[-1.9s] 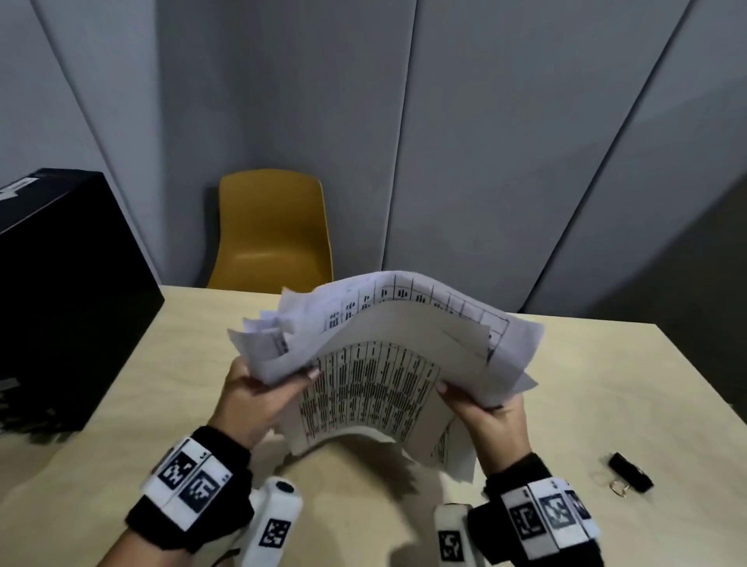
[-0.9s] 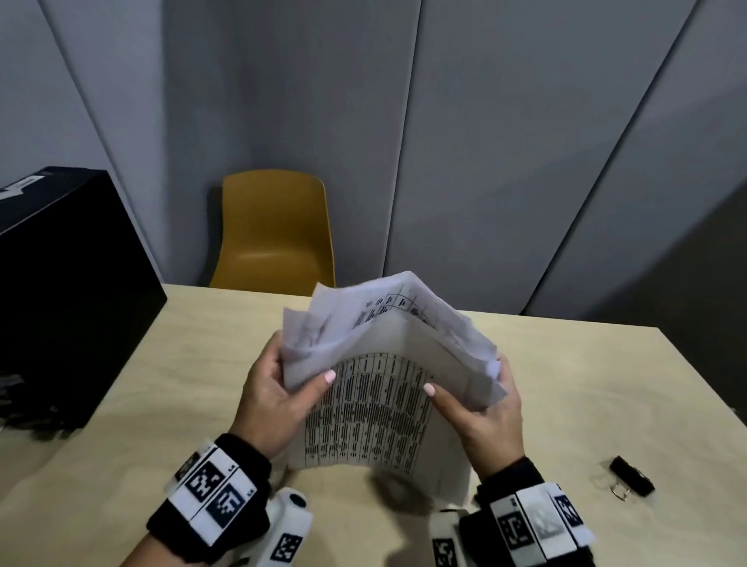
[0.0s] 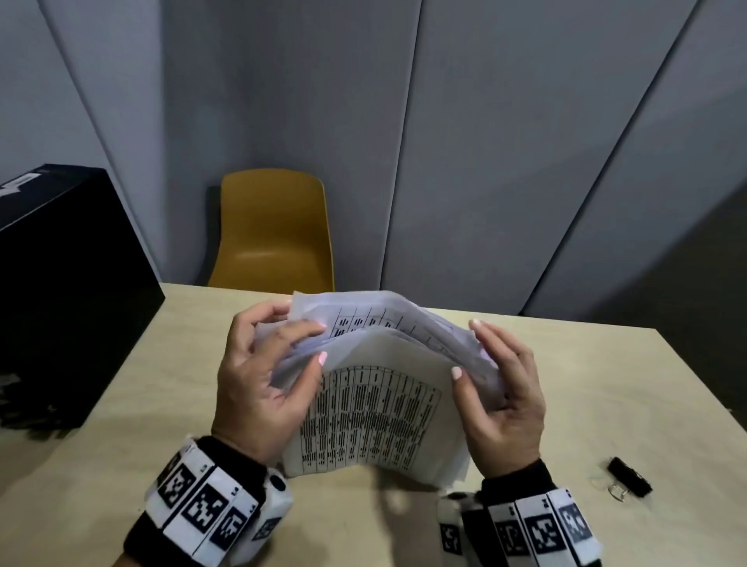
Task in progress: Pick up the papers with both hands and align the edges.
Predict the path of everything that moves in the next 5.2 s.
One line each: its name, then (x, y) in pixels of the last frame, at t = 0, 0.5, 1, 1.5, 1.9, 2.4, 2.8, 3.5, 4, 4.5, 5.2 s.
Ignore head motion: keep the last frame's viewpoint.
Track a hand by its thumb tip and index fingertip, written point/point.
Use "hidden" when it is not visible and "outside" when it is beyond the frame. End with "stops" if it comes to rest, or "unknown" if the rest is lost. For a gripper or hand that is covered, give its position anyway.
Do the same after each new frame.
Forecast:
stack of printed papers: (377, 389) (372, 402) (376, 403) (372, 405) (373, 414) (378, 407) (376, 404) (371, 373) (371, 392) (368, 392) (375, 394)
left hand: (323, 354)/(315, 316) (316, 360)/(298, 304) (315, 371)/(304, 314) (301, 340)/(278, 315) (287, 331)/(278, 321) (293, 327)/(290, 320) (299, 310)/(293, 324) (333, 370)/(326, 341) (318, 370)/(282, 315) (292, 361)/(305, 317) (311, 345)/(277, 308)
right hand: (462, 367)/(487, 318) (457, 368)/(473, 323) (457, 375)/(464, 337) (442, 380)/(494, 317) (436, 398)/(470, 334) (471, 349)/(464, 340) (433, 384)/(464, 329) (430, 384)/(424, 361) (437, 384)/(516, 328) (451, 379)/(455, 323) (459, 360)/(469, 319)

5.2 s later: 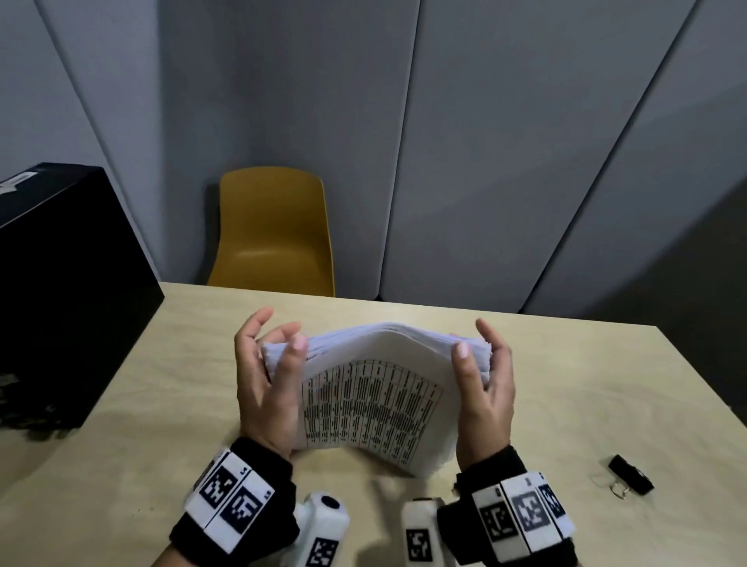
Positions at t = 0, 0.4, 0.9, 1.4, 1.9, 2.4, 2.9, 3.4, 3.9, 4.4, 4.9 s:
stack of printed papers: (376, 393) (377, 386) (380, 383) (385, 379) (373, 390) (388, 396) (379, 391) (362, 376) (402, 364) (371, 408) (376, 411)
left hand: (312, 344)/(277, 306) (294, 323)/(283, 308) (292, 319)/(285, 307) (291, 306)/(288, 307) (244, 296)/(275, 324) (340, 384)/(322, 325) (327, 375)/(324, 370) (306, 370)/(307, 363) (236, 388)/(266, 347) (293, 412)/(297, 396) (291, 376)/(267, 346)
right hand: (461, 358)/(471, 317) (471, 330)/(461, 339) (478, 325)/(461, 345) (483, 316)/(472, 329) (413, 396)/(452, 309) (432, 376)/(430, 375) (422, 395)/(425, 384) (425, 415)/(481, 376) (472, 398)/(471, 380) (444, 424)/(447, 406) (465, 402)/(482, 360)

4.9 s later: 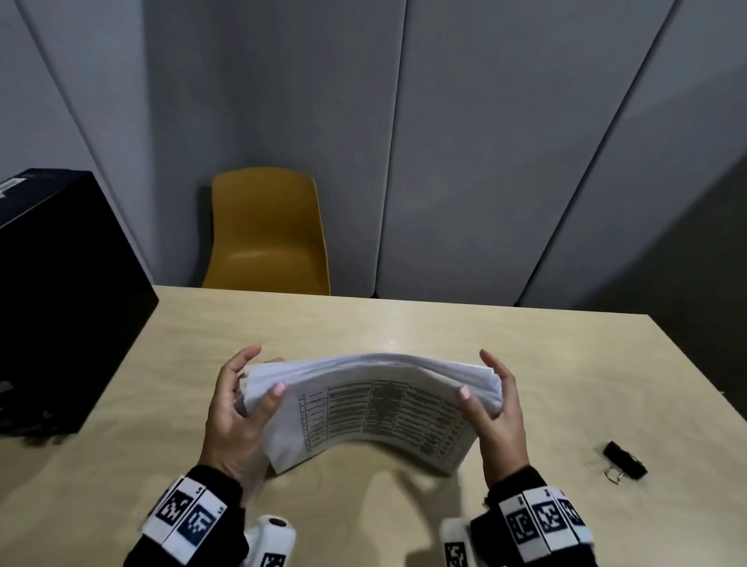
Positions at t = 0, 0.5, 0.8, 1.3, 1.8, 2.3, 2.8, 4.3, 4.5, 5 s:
stack of printed papers: (371, 406) (372, 402) (374, 399) (373, 400) (373, 400) (374, 400) (372, 398) (369, 388) stops
left hand: (286, 374)/(262, 345) (268, 351)/(268, 362) (269, 349)/(275, 356) (275, 353)/(273, 369) (264, 350)/(270, 362) (257, 346)/(270, 375) (262, 342)/(275, 367) (282, 361)/(277, 349) (291, 380)/(288, 365) (291, 392)/(292, 386)
right hand: (458, 394)/(475, 352) (474, 361)/(476, 357) (482, 359)/(487, 348) (477, 352)/(483, 365) (476, 359)/(480, 353) (482, 358)/(476, 367) (473, 364)/(487, 351) (441, 392)/(477, 347) (440, 397)/(453, 372) (440, 411)/(439, 389)

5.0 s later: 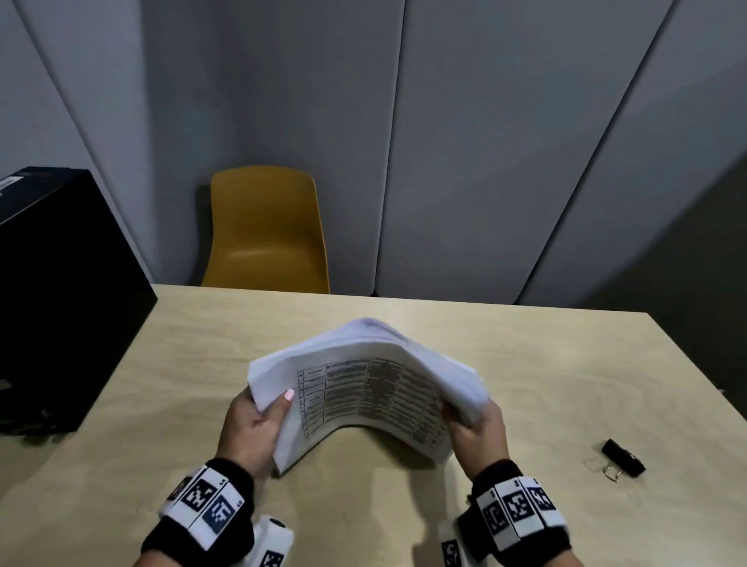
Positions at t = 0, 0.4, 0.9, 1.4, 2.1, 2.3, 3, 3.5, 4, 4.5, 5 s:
stack of printed papers: (365, 382) (367, 378) (370, 389) (370, 380) (379, 374) (374, 392) (371, 387) (373, 387) (376, 388) (381, 385) (377, 398)
left hand: (289, 391)/(291, 385) (296, 396)/(292, 388) (303, 413)/(295, 415) (312, 423)/(318, 401) (335, 379)/(339, 379) (333, 392)/(314, 344) (293, 350)/(306, 307) (291, 345)/(310, 318) (327, 371)/(324, 351) (341, 377)/(334, 363) (329, 404)/(319, 347)
right hand: (438, 409)/(438, 388) (432, 413)/(435, 395) (431, 432)/(430, 415) (432, 389)/(451, 375) (422, 379)/(419, 373) (419, 387)/(433, 366) (448, 369)/(452, 307) (459, 370)/(446, 319) (425, 373)/(426, 355) (430, 378)/(430, 368) (421, 393)/(428, 369)

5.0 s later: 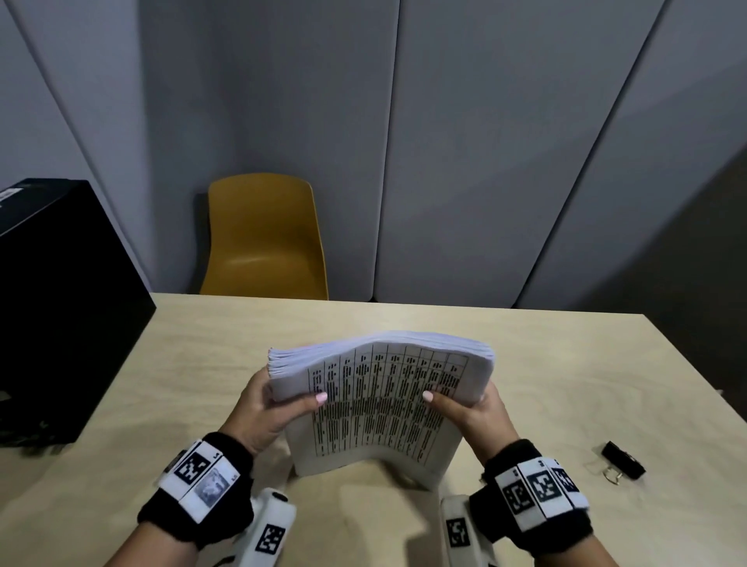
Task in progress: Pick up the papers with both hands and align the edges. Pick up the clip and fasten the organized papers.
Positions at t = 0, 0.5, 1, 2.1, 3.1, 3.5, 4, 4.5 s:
stack of printed papers: (376, 403) (373, 397) (377, 405) (425, 495) (386, 509) (377, 513) (371, 517) (375, 519)
black binder clip: (622, 462) (622, 462) (622, 462) (614, 454) (434, 497) (418, 491) (416, 536) (422, 527)
left hand: (328, 410)/(318, 354) (322, 397)/(325, 388) (331, 411)/(326, 393) (387, 470)/(376, 456) (349, 497)/(340, 473) (343, 503)/(339, 482) (335, 510)/(330, 489) (336, 507)/(329, 487)
right hand: (420, 398)/(427, 374) (421, 412)/(419, 400) (427, 428)/(419, 427) (619, 442)/(584, 453) (432, 483)/(447, 485) (415, 477)/(433, 461) (389, 527)/(400, 460) (418, 517)/(431, 505)

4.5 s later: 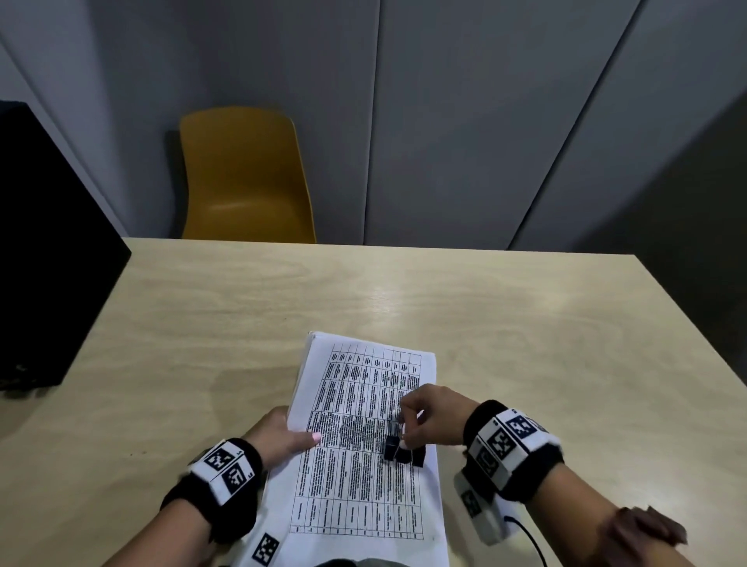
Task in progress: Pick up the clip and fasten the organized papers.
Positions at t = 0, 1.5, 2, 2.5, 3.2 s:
stack of printed papers: (362, 447) (382, 428) (376, 429) (371, 431) (358, 428)
black binder clip: (404, 451) (405, 332) (393, 335) (388, 327) (362, 324)
left hand: (324, 437)/(317, 420) (356, 421)/(352, 402) (349, 422)/(341, 400) (347, 428)/(339, 403) (330, 416)/(316, 392)
right hand: (402, 444)/(414, 433) (392, 368)/(388, 344) (379, 371)/(379, 341) (373, 340)/(378, 319) (406, 319)/(433, 281)

